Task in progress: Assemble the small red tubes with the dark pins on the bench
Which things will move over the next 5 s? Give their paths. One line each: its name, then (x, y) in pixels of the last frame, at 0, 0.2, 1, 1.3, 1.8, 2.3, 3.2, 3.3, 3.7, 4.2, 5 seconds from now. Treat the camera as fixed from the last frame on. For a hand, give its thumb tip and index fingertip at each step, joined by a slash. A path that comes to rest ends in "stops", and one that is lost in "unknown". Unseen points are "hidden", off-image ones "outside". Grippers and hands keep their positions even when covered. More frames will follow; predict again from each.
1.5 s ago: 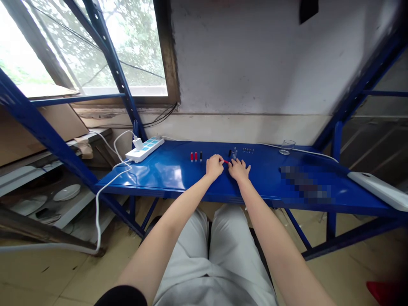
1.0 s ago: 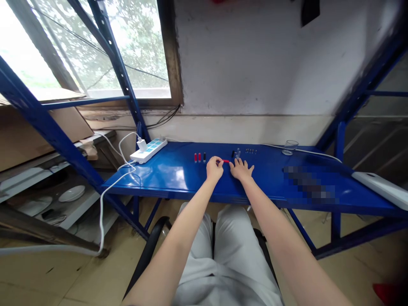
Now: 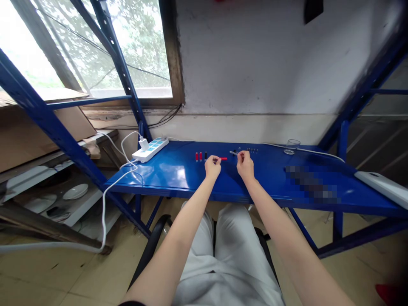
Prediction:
small red tube: (222, 159) (222, 158) (223, 157) (228, 158) (228, 157) (229, 157) (232, 156) (232, 155) (216, 153) (212, 156) (211, 156)
left hand: (219, 160)/(220, 160) (218, 159)/(218, 160) (218, 159)/(218, 158) (221, 161)/(224, 157) (225, 162)/(225, 153) (222, 162)/(227, 155) (231, 154)/(232, 154) (231, 150)/(233, 151) (214, 149)/(217, 151) (210, 153)/(213, 154) (208, 153)/(211, 154)
right hand: (239, 155)/(238, 154) (237, 155)/(236, 156) (237, 155)/(236, 157) (237, 155)/(235, 157) (229, 162)/(228, 157) (230, 163)/(227, 158) (232, 159)/(231, 151) (231, 159)/(233, 149) (232, 160)/(232, 152) stops

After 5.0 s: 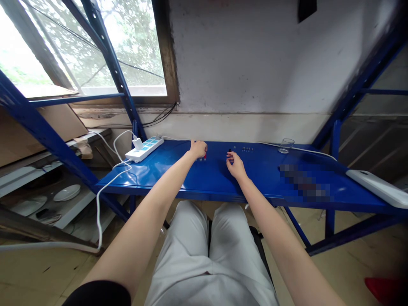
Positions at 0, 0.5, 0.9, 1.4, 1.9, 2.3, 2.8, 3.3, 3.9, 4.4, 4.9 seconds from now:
small black tube: (229, 150) (229, 150) (229, 150) (229, 150) (224, 151) (219, 158) (213, 161) (211, 159) (212, 157) (213, 158) (220, 158)
translucent gray pin: hidden hidden (234, 154) hidden hidden hidden hidden (224, 152) (219, 156) (218, 158) hidden
left hand: (202, 153)/(206, 153) (204, 153)/(206, 153) (212, 149)/(216, 145) (214, 161)/(216, 160) (214, 162)/(217, 161) (216, 163)/(220, 154) (210, 162)/(212, 157) (211, 159)/(211, 156) (210, 159)/(210, 156) (209, 158)/(210, 154) (215, 163)/(219, 152)
right hand: (227, 160)/(226, 153) (228, 160)/(227, 153) (237, 160)/(236, 154) (231, 157)/(236, 156) (225, 155)/(226, 155) (219, 159)/(220, 162) (215, 162)/(216, 163) (217, 157)/(219, 159) (221, 159)/(220, 157) stops

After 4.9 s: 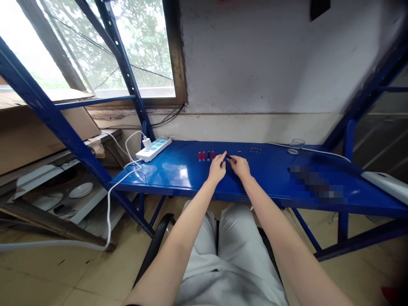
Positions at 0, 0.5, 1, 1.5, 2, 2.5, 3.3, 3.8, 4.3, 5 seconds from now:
small black tube: (229, 158) (228, 158) (230, 157) (230, 157) (230, 151) (217, 155) stops
left hand: (224, 163)/(228, 152) (224, 160)/(226, 151) (225, 163)/(230, 153) (224, 165)/(230, 153) (214, 161)/(216, 151) (209, 162)/(210, 156) (213, 157)/(215, 160) stops
right hand: (229, 160)/(228, 157) (228, 160)/(226, 158) (229, 159)/(228, 158) (229, 160)/(229, 158) (227, 156)/(228, 155) (217, 159)/(217, 159) (230, 159)/(228, 161) (229, 159)/(228, 163) stops

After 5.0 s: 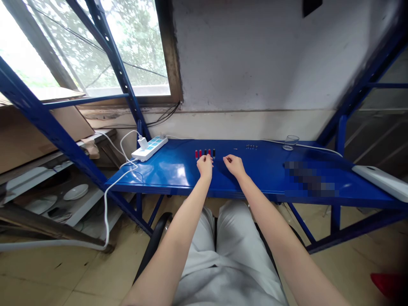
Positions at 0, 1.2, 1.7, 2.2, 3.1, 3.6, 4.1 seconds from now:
small black tube: (214, 152) (217, 154) (220, 156) (222, 154) (221, 156) (219, 157) (221, 155)
translucent gray pin: (214, 157) hidden hidden hidden hidden (223, 157) (226, 155)
left hand: (209, 155)/(212, 160) (214, 152)/(210, 152) (216, 155)/(216, 155) (217, 155)/(218, 155) (216, 154)/(218, 158) (214, 153)/(215, 163) (217, 152)/(217, 156)
right hand: (224, 158)/(224, 163) (217, 156)/(218, 157) (228, 155)/(224, 154) (229, 151)/(229, 161) stops

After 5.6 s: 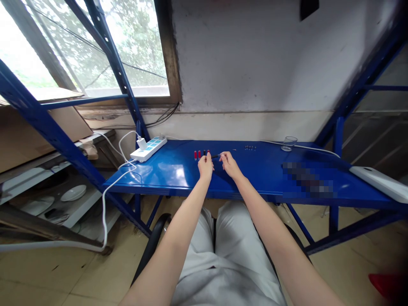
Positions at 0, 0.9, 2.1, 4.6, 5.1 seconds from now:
small red tube: (208, 151) (208, 151) (208, 151) (209, 154) (214, 158)
small black tube: (215, 159) (218, 160) (230, 152) stops
translucent gray pin: hidden (216, 155) hidden (233, 156) (233, 156)
left hand: (209, 153)/(211, 161) (216, 153)/(216, 159) (216, 155)/(220, 159) (201, 153)/(205, 155) (212, 156)/(211, 158)

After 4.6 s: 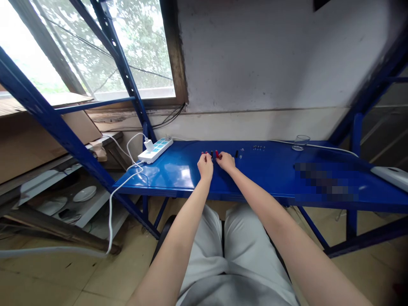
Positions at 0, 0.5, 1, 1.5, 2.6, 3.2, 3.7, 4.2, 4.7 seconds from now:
small red tube: (217, 155) (224, 159) (228, 159) (229, 159) (227, 160) (223, 160) (226, 165) stops
left hand: (209, 154)/(212, 156) (220, 157)/(219, 159) (224, 159)/(221, 160) (225, 160)/(224, 160) (222, 157)/(222, 162) (218, 154)/(219, 160) (224, 158)/(224, 162) stops
right hand: (218, 159)/(218, 159) (229, 161)/(227, 159) (236, 157)/(234, 164) (235, 156)/(236, 164) (234, 158)/(233, 160) (235, 155)/(236, 167) (228, 160)/(230, 164) (224, 166)/(225, 167) (223, 167)/(224, 169)

